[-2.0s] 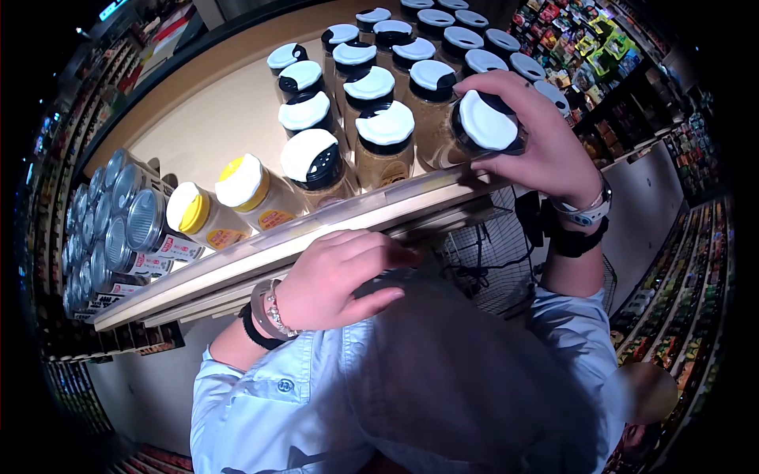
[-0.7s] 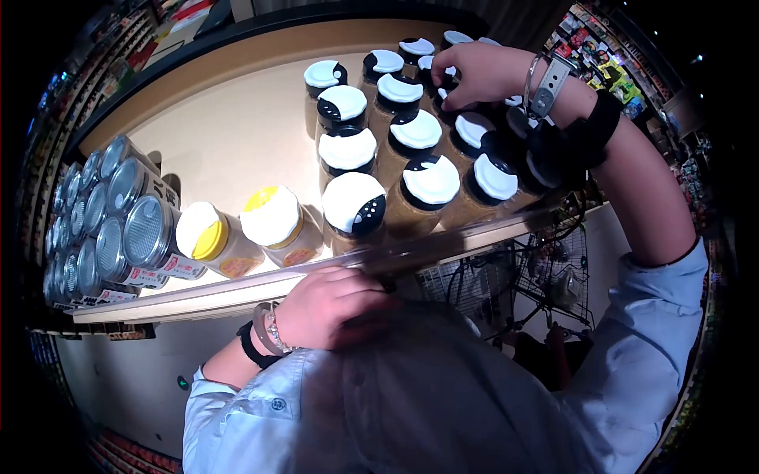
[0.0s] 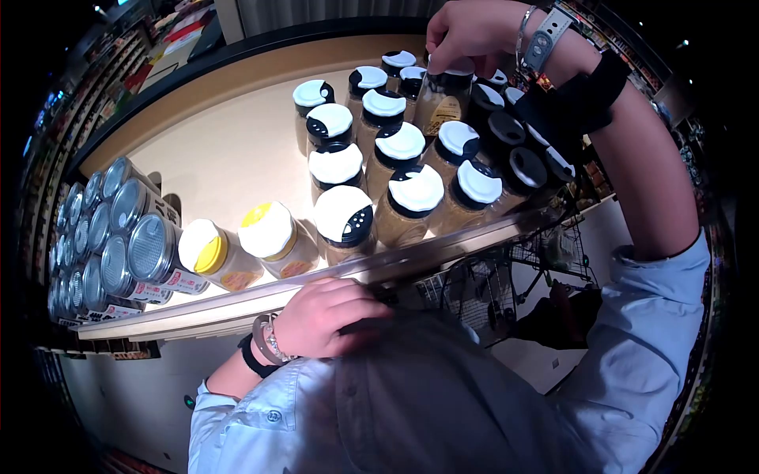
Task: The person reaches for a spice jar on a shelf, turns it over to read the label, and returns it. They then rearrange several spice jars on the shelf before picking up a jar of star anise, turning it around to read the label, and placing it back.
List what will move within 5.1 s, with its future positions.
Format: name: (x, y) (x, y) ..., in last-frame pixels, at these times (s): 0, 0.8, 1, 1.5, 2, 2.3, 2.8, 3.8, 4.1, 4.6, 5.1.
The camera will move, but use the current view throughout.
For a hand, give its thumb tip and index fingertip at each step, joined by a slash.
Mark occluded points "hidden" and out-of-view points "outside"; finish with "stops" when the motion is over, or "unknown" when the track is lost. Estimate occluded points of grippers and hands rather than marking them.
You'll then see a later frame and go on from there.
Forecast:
brown spice jar with black-and-white lid: (444, 100) (449, 119) stops
left hand: (368, 331)/(387, 309) (373, 324)/(383, 313) (378, 327)/(386, 314) (378, 327)/(389, 313) (377, 328)/(389, 314) (374, 328)/(388, 313) (375, 327)/(387, 313) (372, 328)/(382, 317) (372, 329)/(384, 319) (368, 332)/(381, 324) unknown
right hand: (435, 69)/(449, 67) (444, 60)/(434, 51) (416, 75)/(416, 61) (408, 73)/(415, 67) (407, 57)/(426, 62) (407, 60)/(416, 59) (416, 78)/(422, 71) (385, 61)/(387, 57) (384, 56)/(388, 57) (389, 54)/(392, 43) unknown

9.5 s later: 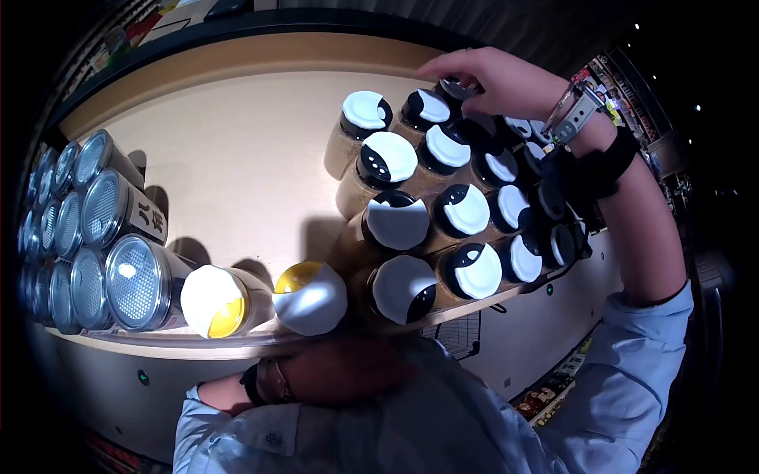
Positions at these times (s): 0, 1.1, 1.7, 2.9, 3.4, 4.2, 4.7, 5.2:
brown spice jar with black-and-white lid: (382, 165) (382, 165) (382, 165) (366, 171) (365, 170) (377, 148) stops
right hand: (465, 97)/(422, 68) (459, 111)/(408, 87) (406, 124)/(359, 114) (408, 152)/(362, 126) (405, 151)/(360, 118) (435, 211)/(369, 187) (436, 198)/(367, 165) (454, 318)/(376, 296)

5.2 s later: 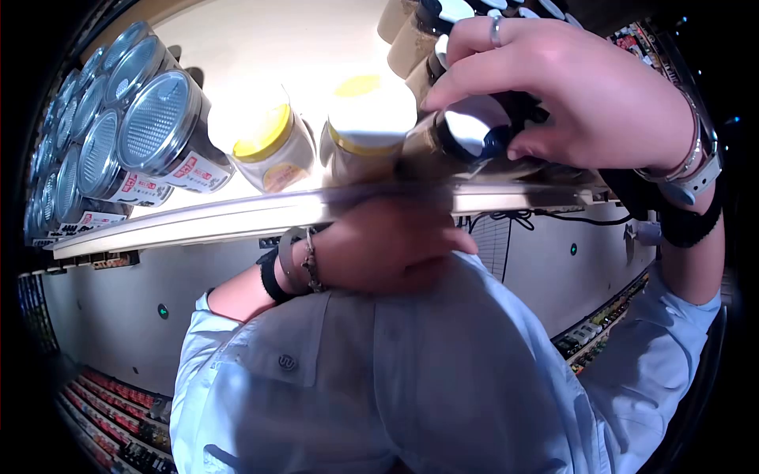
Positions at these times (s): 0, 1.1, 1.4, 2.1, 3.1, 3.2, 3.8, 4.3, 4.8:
brown spice jar with black-and-white lid: hidden hidden (581, 77) hidden hidden hidden hidden hidden (542, 71)
brown spice jar with black-and-white lid: (524, 87) (524, 87) (524, 87) (515, 80) (555, 56) (566, 45) (583, 108) (465, 138) (483, 136)
brown spice jar with black-and-white lid: (457, 139) (462, 139) (462, 139) (477, 133) (461, 102) (460, 94) hidden hidden (453, 72)
left hand: (439, 265)/(467, 248) (444, 250)/(469, 242) (441, 267)/(463, 257) (467, 160)/(503, 92) (463, 113)/(474, 55) (461, 103)/(470, 50) (419, 95)/(435, 39) (423, 76)/outside (449, 154)/(491, 119)
right hand: (542, 133)/(457, 96) (617, 132)/(564, 46) (595, 76)/(567, 50) (503, 80)/(510, 49) (583, 12)/(579, 27) (597, 4)/(590, 16) (662, 68)/(628, 48) (488, 139)/(486, 95) (561, 55)/(558, 35)

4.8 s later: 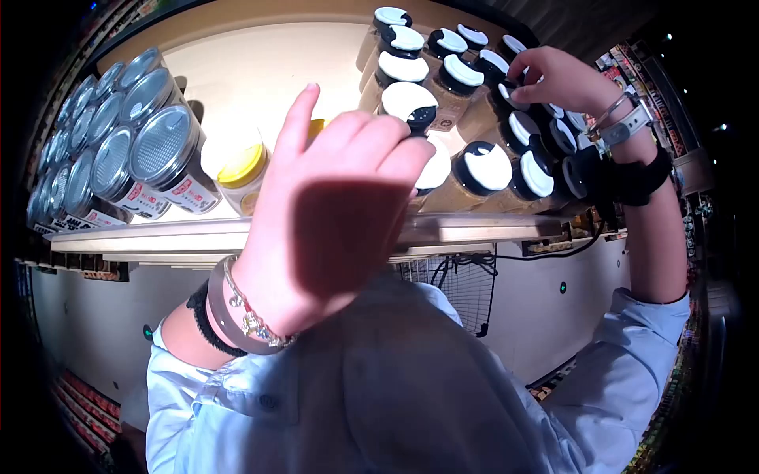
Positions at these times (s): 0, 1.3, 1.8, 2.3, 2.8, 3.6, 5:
brown spice jar with black-and-white lid: (495, 107) (508, 87) (477, 103) (470, 116) stops
brown spice jar with black-and-white lid: (491, 66) (491, 66) (494, 63) (496, 60) (497, 84) (507, 96) (507, 96)
brown spice jar with black-and-white lid: (471, 39) (471, 39) (471, 39) (471, 39) (471, 39) (470, 40) (489, 59)
left hand: (380, 182)/(413, 150) (384, 192)/(411, 159) (387, 194)/(417, 160) (389, 196)/(413, 159) (390, 200)/(407, 161) (387, 202)/(407, 164) (390, 193)/(414, 158)
right hand: (512, 89)/(511, 71) (513, 61)/(529, 63) (492, 83)/(505, 63) (493, 54)/(490, 38) (497, 96)/(482, 71) (466, 39)/(457, 21) (478, 62)/(472, 53)

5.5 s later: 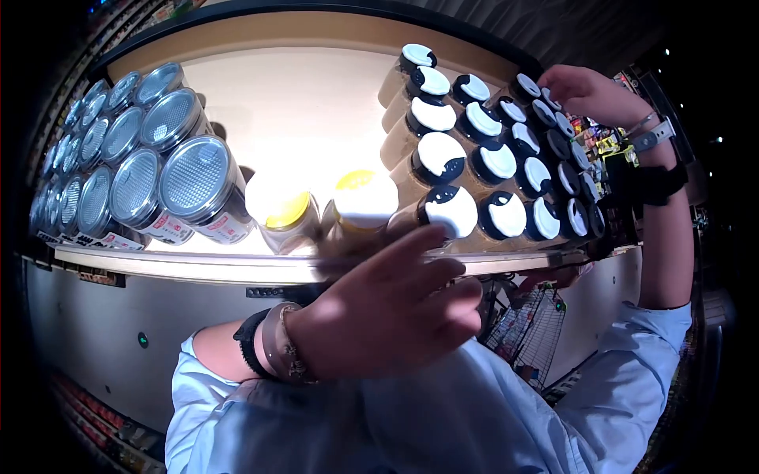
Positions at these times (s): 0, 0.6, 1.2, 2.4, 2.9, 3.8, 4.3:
small pale spice jar with yellow-and-white lid: (283, 209) (283, 209) (283, 209) (285, 222) (286, 225) (302, 227) hidden
left hand: (446, 314)/(467, 308) (274, 298)/(266, 287) (250, 223)/(253, 188) (303, 245)/(280, 188) (303, 236)/(288, 166) (336, 246)/(341, 173) (377, 235)/(373, 185)
right hand: (567, 104)/(541, 84) (655, 221)/(643, 178) (469, 341)/(454, 323) (390, 293)/(379, 274) (387, 292)/(378, 284) stops

